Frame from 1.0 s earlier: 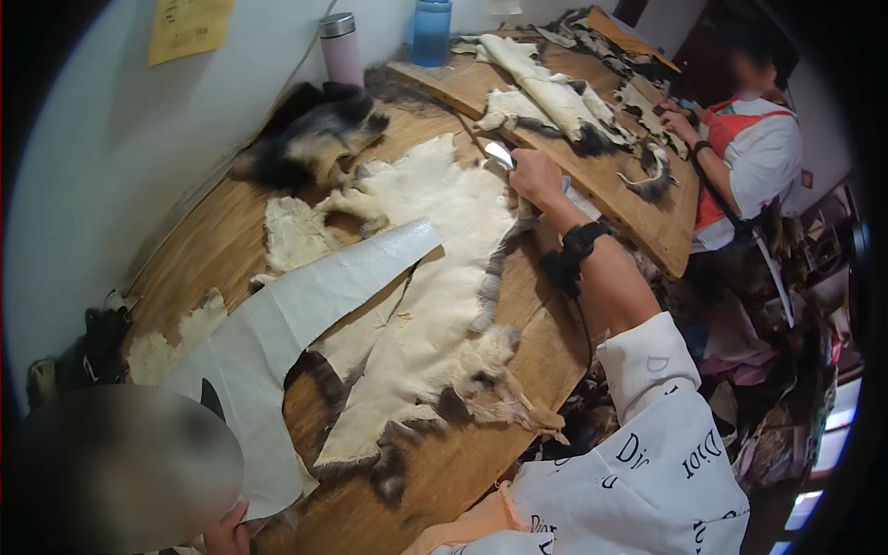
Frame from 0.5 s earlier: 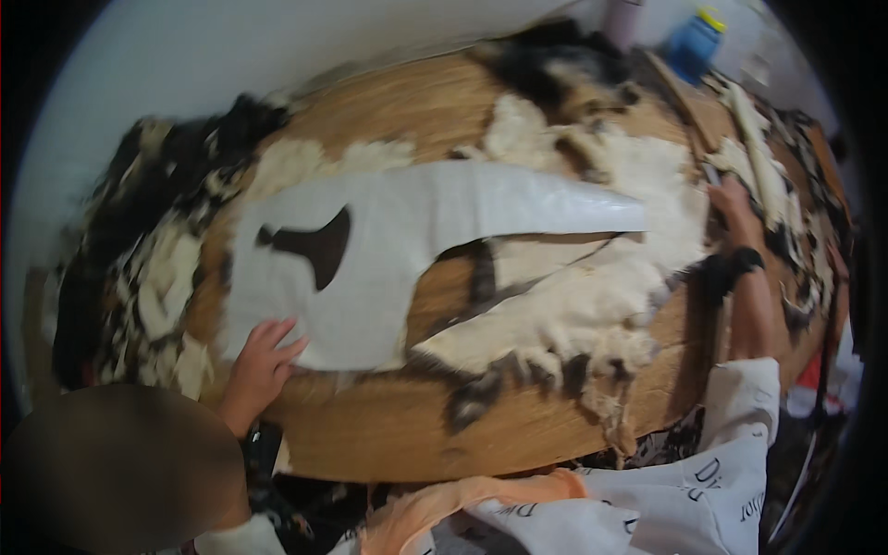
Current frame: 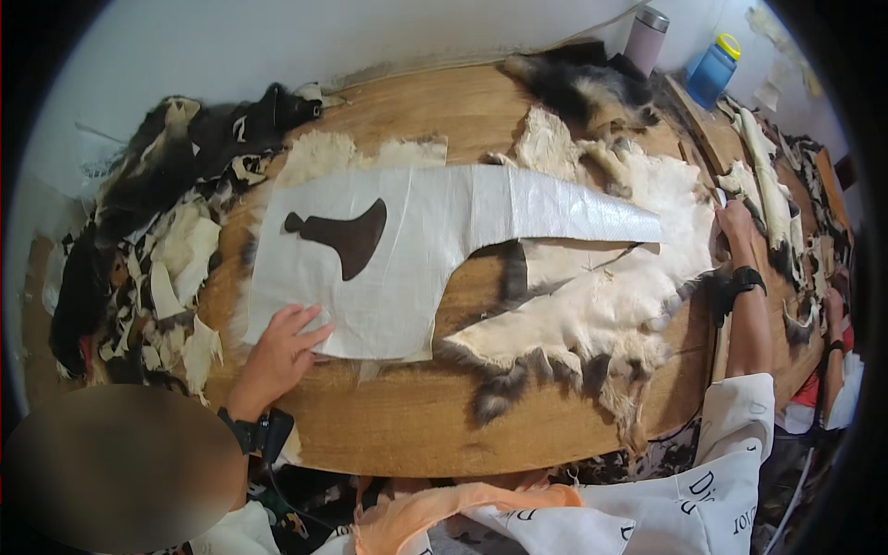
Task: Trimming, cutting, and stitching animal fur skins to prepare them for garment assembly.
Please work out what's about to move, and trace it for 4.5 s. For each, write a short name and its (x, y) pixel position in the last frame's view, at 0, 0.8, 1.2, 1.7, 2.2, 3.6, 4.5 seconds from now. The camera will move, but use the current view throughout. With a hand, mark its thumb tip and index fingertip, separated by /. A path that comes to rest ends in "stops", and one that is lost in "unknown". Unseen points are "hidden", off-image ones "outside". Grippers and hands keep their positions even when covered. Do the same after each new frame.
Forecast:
silver-handled fur knife: (721, 200) (677, 152) (638, 183) (449, 282) (341, 252) (422, 275) (388, 261)
white pattern template: (413, 239) (413, 239) (408, 295) (358, 269) (410, 293) (450, 317) (436, 310)
dark axe-shaped metal weight: (347, 236) (327, 237) (338, 267) (330, 256) stops
cream fur panel with ragged edge: (358, 155) (349, 162) (382, 185) (375, 188) (375, 188) (385, 201) (379, 195)
left hand: (311, 359)/(327, 331) (429, 210)/(405, 178) (436, 285)/(432, 230) (468, 276)/(449, 215) (349, 236)/(361, 235) (465, 262)/(436, 251) (422, 252)/(398, 239)
right hand: (716, 200)/(727, 209) (679, 165)/(685, 160) (635, 195)/(637, 174) (474, 272)/(469, 243) (468, 250)/(454, 217) (470, 253)/(470, 242) (455, 218)/(442, 218)

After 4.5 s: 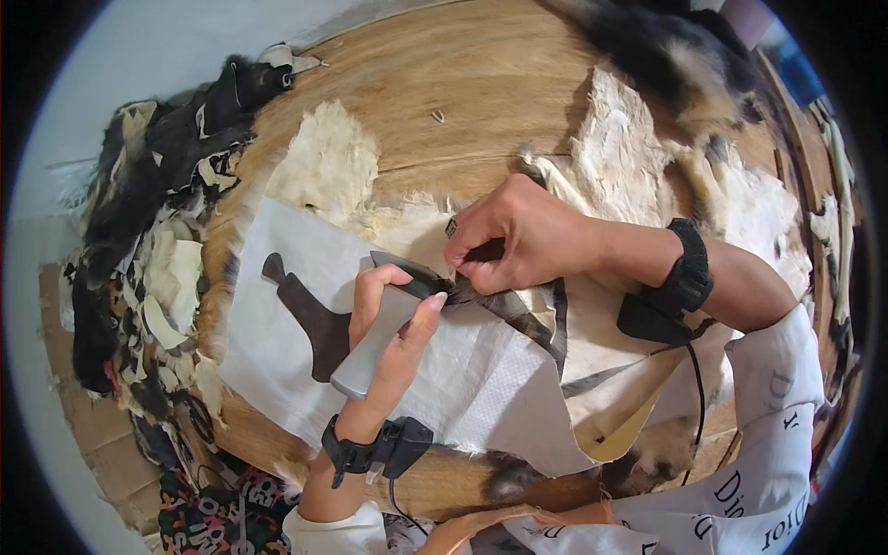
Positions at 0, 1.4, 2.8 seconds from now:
silver-handled fur knife: (388, 316) (282, 252) (276, 245)
white pattern template: (451, 372) (409, 347) (414, 327)
cream fur panel with ragged edge: (375, 208) (331, 159) (323, 140)
left hand: (434, 301)/(402, 280) (317, 226)/(297, 222) (306, 230)/(291, 216)
right hand: (479, 266)/(461, 265) (370, 33)/(354, 54) (322, 182)/(322, 181)

